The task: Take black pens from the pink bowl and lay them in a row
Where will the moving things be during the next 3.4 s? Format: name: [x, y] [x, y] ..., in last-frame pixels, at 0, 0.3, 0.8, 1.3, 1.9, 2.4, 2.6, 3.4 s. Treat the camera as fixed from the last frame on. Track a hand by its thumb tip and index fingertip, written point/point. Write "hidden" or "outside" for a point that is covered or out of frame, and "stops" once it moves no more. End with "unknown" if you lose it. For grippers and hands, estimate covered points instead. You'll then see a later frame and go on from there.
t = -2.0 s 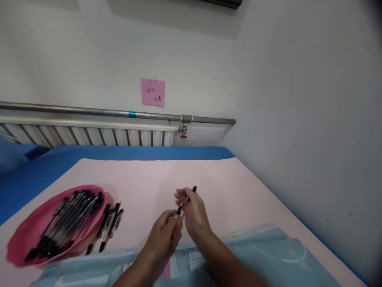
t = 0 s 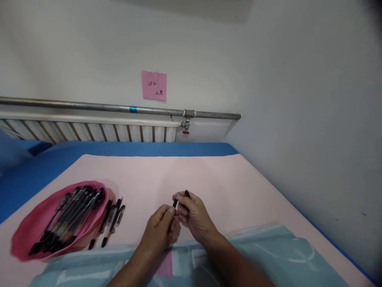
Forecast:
black pen with clear barrel: [171, 215] [170, 215] [169, 215] [168, 216] [172, 218] [162, 220] [151, 214] [132, 214]
pen cap with black clip: [187, 195] [187, 194] [183, 193] [183, 194] [195, 185] [218, 183] [203, 183] [156, 175]
thin black ink refill: hidden hidden hidden hidden [181, 200] [204, 185] [190, 192] [148, 193]
left hand: [176, 204]/[174, 218] [176, 204]/[174, 217] [175, 202]/[174, 217] [175, 200]/[172, 214] [178, 206]/[177, 217] [167, 211]/[169, 217] [155, 205]/[156, 211] [139, 202]/[138, 206]
right hand: [177, 194]/[176, 197] [176, 195]/[177, 197] [175, 194]/[174, 197] [174, 193]/[176, 197] [187, 182]/[189, 185] [208, 174]/[212, 176] [197, 177]/[198, 179] [149, 177]/[151, 179]

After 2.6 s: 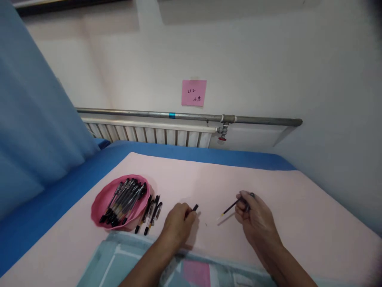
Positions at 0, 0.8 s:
black pen with clear barrel: [187, 218] [170, 213]
pen cap with black clip: [249, 200] [193, 181]
thin black ink refill: [231, 206] [185, 197]
left hand: [192, 211]/[192, 217] [177, 204]/[175, 208]
right hand: [241, 191]/[242, 194] [186, 181]/[188, 183]

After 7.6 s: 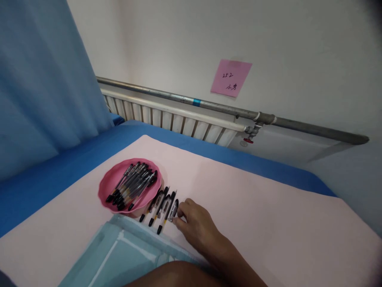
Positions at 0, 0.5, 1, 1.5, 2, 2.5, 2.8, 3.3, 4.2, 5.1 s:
black pen with clear barrel: hidden hidden hidden [137, 182] [178, 192] [247, 247] [264, 251] [246, 233] [238, 232] [243, 232]
pen cap with black clip: hidden hidden hidden hidden [187, 175] [256, 228] [275, 233] [259, 215] [267, 221] [275, 223]
right hand: [180, 218]/[181, 219] [184, 213]/[179, 212] [184, 208]/[182, 212] [208, 235]/[206, 241] [225, 234]/[220, 240] [254, 225]/[242, 230] [279, 229]/[259, 226] [260, 213]/[245, 213] [250, 208]/[251, 218] [256, 212]/[254, 217]

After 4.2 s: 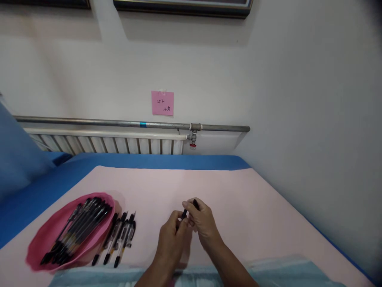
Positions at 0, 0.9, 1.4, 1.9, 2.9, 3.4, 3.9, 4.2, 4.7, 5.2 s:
black pen with clear barrel: [180, 223] [181, 222] [181, 223] [181, 222] [183, 223] [183, 226] [183, 225] [183, 228] [182, 233] [144, 235]
pen cap with black clip: [196, 205] [198, 204] [198, 205] [199, 204] [201, 206] [203, 205] [208, 204] [203, 203] [206, 197] [214, 194]
thin black ink refill: hidden hidden hidden hidden hidden hidden hidden hidden [192, 211] [200, 203]
left hand: [186, 217]/[188, 220] [186, 213]/[188, 224] [186, 212]/[188, 225] [186, 211]/[185, 225] [188, 212]/[188, 225] [189, 214]/[188, 225] [189, 215]/[187, 225] [190, 217]/[187, 227] [188, 222]/[188, 231] [153, 215]/[151, 222]
right hand: [184, 200]/[188, 208] [185, 202]/[188, 206] [185, 202]/[187, 206] [186, 202]/[187, 204] [187, 201]/[189, 205] [190, 201]/[189, 205] [199, 200]/[201, 201] [192, 205]/[196, 203] [196, 196]/[202, 196] [204, 191]/[211, 192]

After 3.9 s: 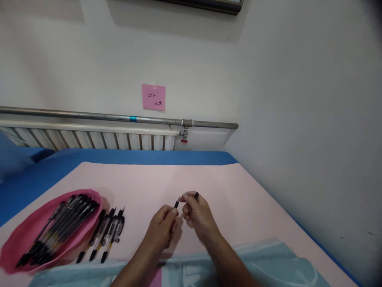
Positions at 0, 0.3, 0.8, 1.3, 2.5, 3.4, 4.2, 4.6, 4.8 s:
black pen with clear barrel: [171, 217] [171, 220] [170, 224] [132, 228] [117, 232] stops
pen cap with black clip: [196, 196] [191, 195] [194, 190] [202, 187] [150, 198] [144, 222] [137, 224] [131, 236] [133, 236]
thin black ink refill: hidden hidden [180, 203] [188, 195] [137, 228] [137, 228] [119, 231] stops
small silver pen tip: [180, 199] [181, 199] hidden hidden hidden [133, 223] [122, 236] [115, 245] [118, 244]
left hand: [177, 207]/[176, 216] [178, 208]/[175, 219] [176, 214]/[176, 222] [142, 209]/[140, 216] [120, 201]/[118, 206] stops
right hand: [187, 192]/[189, 194] [180, 197]/[185, 196] [185, 189]/[190, 189] [193, 184]/[199, 185] [140, 202]/[143, 202] [142, 223]/[140, 228] [135, 227]/[133, 234] [127, 240]/[125, 245] [128, 241]/[126, 247]

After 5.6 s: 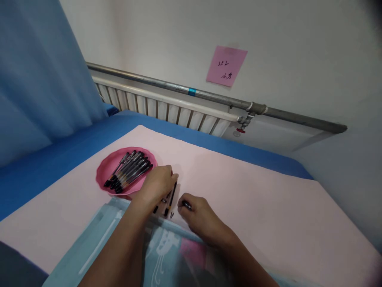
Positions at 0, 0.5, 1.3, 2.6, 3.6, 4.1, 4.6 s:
pen cap with black clip: [187, 205] [175, 201] stops
black pen with clear barrel: hidden hidden hidden hidden hidden [136, 170] [144, 165]
left hand: [175, 174]/[170, 176] [174, 174]/[170, 175] [175, 174]/[171, 176] [167, 166]/[163, 169] unknown
right hand: [182, 207]/[178, 208] [186, 208]/[177, 196] [182, 214]/[181, 214] [181, 207]/[178, 206] [191, 199]/[187, 201] [192, 200]/[189, 203] [194, 197]/[190, 200]

